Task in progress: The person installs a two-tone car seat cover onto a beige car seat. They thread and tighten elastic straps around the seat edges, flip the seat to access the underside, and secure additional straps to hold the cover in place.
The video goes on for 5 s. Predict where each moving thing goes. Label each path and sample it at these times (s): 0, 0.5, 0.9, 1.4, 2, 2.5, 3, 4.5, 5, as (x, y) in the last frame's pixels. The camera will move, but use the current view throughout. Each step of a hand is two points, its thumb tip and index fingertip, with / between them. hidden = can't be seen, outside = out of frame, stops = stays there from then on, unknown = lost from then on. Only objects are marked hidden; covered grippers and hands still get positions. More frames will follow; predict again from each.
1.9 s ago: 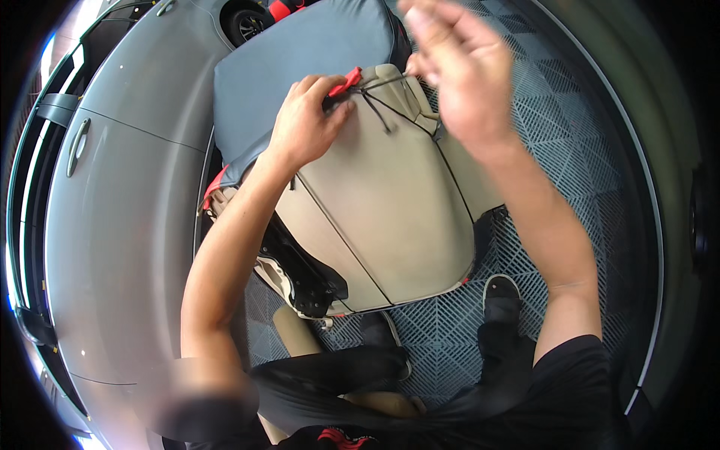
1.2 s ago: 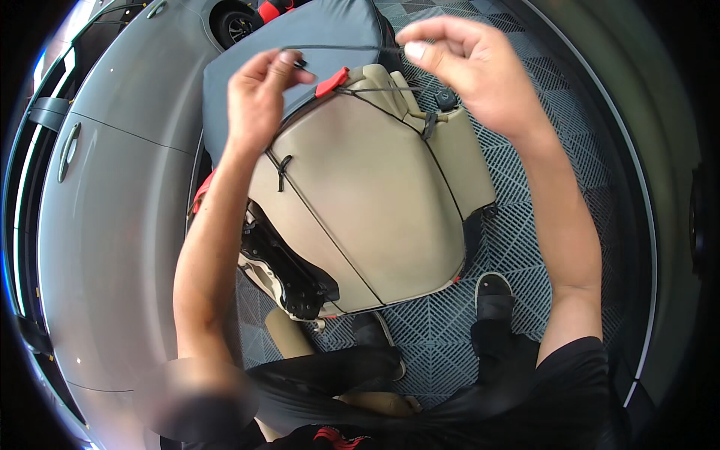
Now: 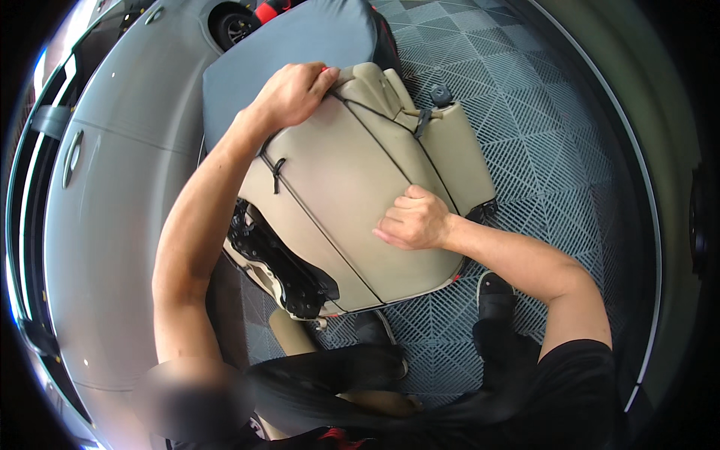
black elastic cord: (394, 163) (399, 162) (433, 167) (465, 197) (445, 184) (421, 164) (407, 165) (364, 194) (373, 194)
gray and red seat cover: (287, 52) (279, 58) (287, 58) (295, 55) (280, 76) stops
left hand: (335, 69)/(323, 83) (365, 78)/(338, 87) (358, 138)/(337, 76) (347, 134)/(323, 91) (388, 146)/(388, 139) (396, 144)/(396, 138) (354, 121)/(354, 120) (339, 104)/(335, 123) (333, 111)/(332, 125)
right hand: (381, 228)/(395, 229) (387, 226)/(387, 225) (455, 220)/(454, 207) (505, 199)/(496, 192) (497, 192)/(489, 187) (439, 211)/(437, 202) (424, 242)/(441, 232) (370, 293)/(384, 255) (384, 262)/(390, 251)

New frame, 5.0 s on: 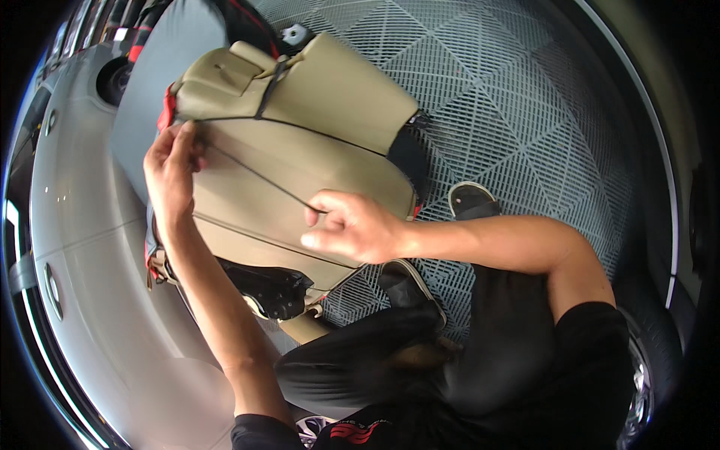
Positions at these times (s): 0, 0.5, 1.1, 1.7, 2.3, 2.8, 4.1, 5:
black elastic cord: (264, 179) (223, 138) (221, 109) (218, 112) (214, 110) (212, 104) (233, 105) (229, 103)
left hand: (187, 122)/(196, 134) (195, 116)/(203, 129) (205, 113)/(215, 125) (208, 121)/(209, 127) (209, 113)/(220, 116) (212, 106)/(220, 110) (217, 108)/(227, 105) (199, 102)/(210, 101)
right hand: (309, 244)/(316, 226) (231, 151)/(229, 119) (217, 89)/(229, 86) (213, 101)/(223, 107) (218, 106)/(220, 99) (204, 95)/(215, 90) (210, 104)/(223, 101) (206, 96)/(214, 100)

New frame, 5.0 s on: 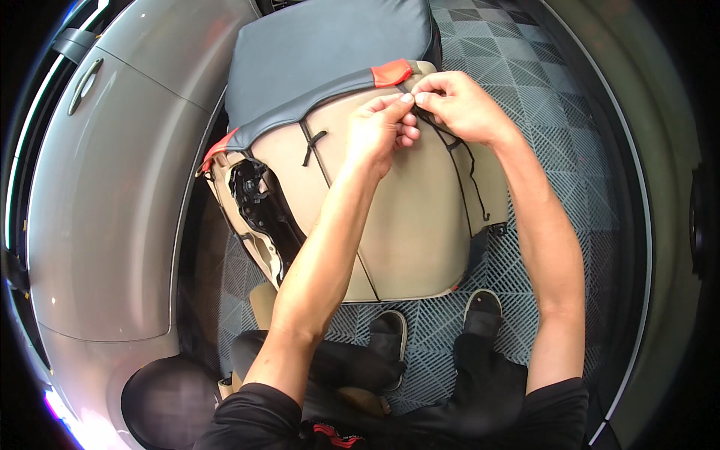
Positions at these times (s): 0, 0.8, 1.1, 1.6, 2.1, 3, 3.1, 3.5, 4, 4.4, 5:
black elastic cord: (425, 117) (433, 116) (432, 116) (430, 123) (428, 117) (434, 107) (430, 101) (408, 70) (376, 67) (364, 100) (384, 110)
left hand: (410, 94)/(410, 99) (417, 95)/(419, 102) (423, 96)/(428, 102) (414, 98)/(417, 105) (415, 98)/(420, 103) (368, 125)/(373, 114) (373, 117)/(374, 99) (389, 19)/(394, 25) (333, 48)/(336, 44) (319, 100)/(319, 91) (361, 117)/(358, 94)
right hand: (418, 96)/(415, 103) (404, 65)/(404, 56) (412, 69)/(419, 60) (416, 75)/(420, 85) (390, 72)/(396, 83) (467, 77)/(463, 71) (457, 54)/(447, 49) (479, 17)/(464, 10) (416, 96)/(410, 76) (406, 98)/(402, 85) (405, 94)/(410, 88)

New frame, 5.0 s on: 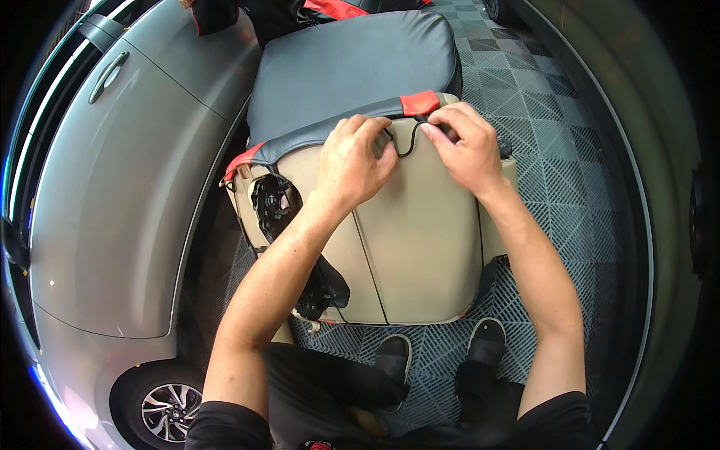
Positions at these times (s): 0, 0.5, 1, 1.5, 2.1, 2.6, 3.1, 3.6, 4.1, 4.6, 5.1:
black elastic cord: (409, 141) (421, 130) (382, 131) (386, 127) (382, 119) (376, 112) (386, 115) (371, 152) (365, 129) (375, 116) hidden
gray and red seat cover: (351, 67) (351, 67) (351, 67) (350, 71) (351, 64) (347, 63) (352, 67) (345, 75) (354, 79) (289, 107) (278, 115)
left hand: (387, 145)/(386, 123) (397, 142)/(398, 132) (353, 136)/(352, 122) (372, 145)/(374, 132) (367, 114)/(369, 107) (366, 115)/(367, 101) (372, 110)/(373, 97) (354, 127)/(362, 109) (357, 120)/(357, 109) (366, 122)/(359, 110) (375, 98)/(369, 93)
right hand: (430, 127)/(435, 121) (443, 119)/(446, 114) (417, 126)/(416, 123) (406, 112)/(405, 101) (403, 108)/(408, 107) (392, 101)/(396, 95) (412, 111)/(402, 92) (402, 169)/(404, 157) (381, 129)/(386, 116) (389, 88)/(389, 82) (400, 98)/(387, 86)

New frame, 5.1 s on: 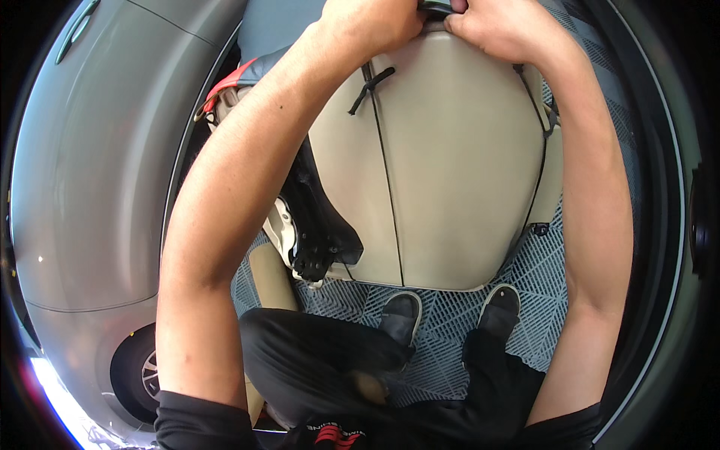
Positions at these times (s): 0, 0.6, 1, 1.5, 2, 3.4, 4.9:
beige hinged plastic flap: (281, 225) (281, 225) (281, 225) (281, 225) (269, 212) (271, 192) (293, 187)
gray and red seat cover: (276, 25) (259, 32) (282, 39) outside stops
left hand: (421, 4)/outside (410, 20)/(403, 6) (427, 6)/outside (209, 164)/(207, 147) (282, 223)/(263, 199) (264, 94)/(264, 70) (296, 112)/(263, 83)
right hand: (461, 9)/outside (423, 57)/(459, 23) (436, 66)/(463, 17) (475, 85)/(469, 24) (398, 20)/outside (432, 9)/(477, 7) (431, 17)/(473, 9)

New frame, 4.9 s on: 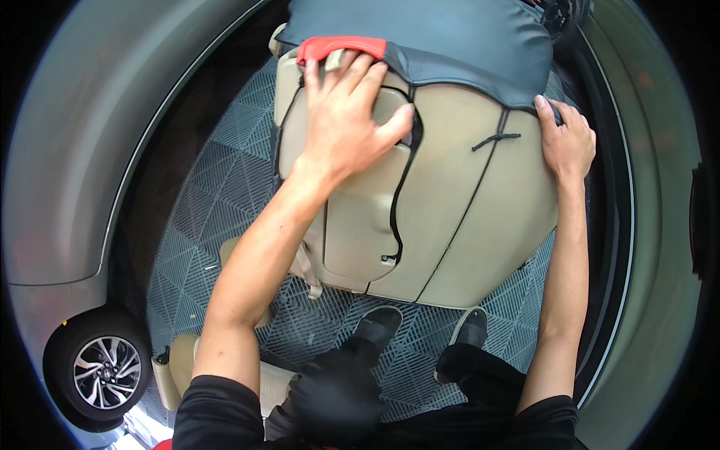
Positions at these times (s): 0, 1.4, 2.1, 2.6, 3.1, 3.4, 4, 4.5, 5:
black elastic cord: (300, 81) (300, 81) (296, 83) (316, 83) (259, 93) (253, 100) (250, 106) (260, 112) (278, 101)
beige hinged plastic flap: (362, 191) (350, 199) stops
left hand: (402, 117)/(380, 69) (363, 124)/(357, 103) (277, 66)/(291, 74) (319, 68)/(318, 77) (246, 92)/(260, 94) (240, 98)/(252, 103) (263, 113)/(262, 91) (271, 117)/(269, 108) (274, 120)/(278, 120)
right hand: (535, 100)/(551, 103) (541, 100)/(554, 103) (544, 98)/(556, 103) (545, 96)/(558, 87) (319, 103)/(314, 87) (304, 107)/(298, 86) (281, 105)/(276, 93) (288, 103)/(283, 89) (317, 88)/(311, 81)

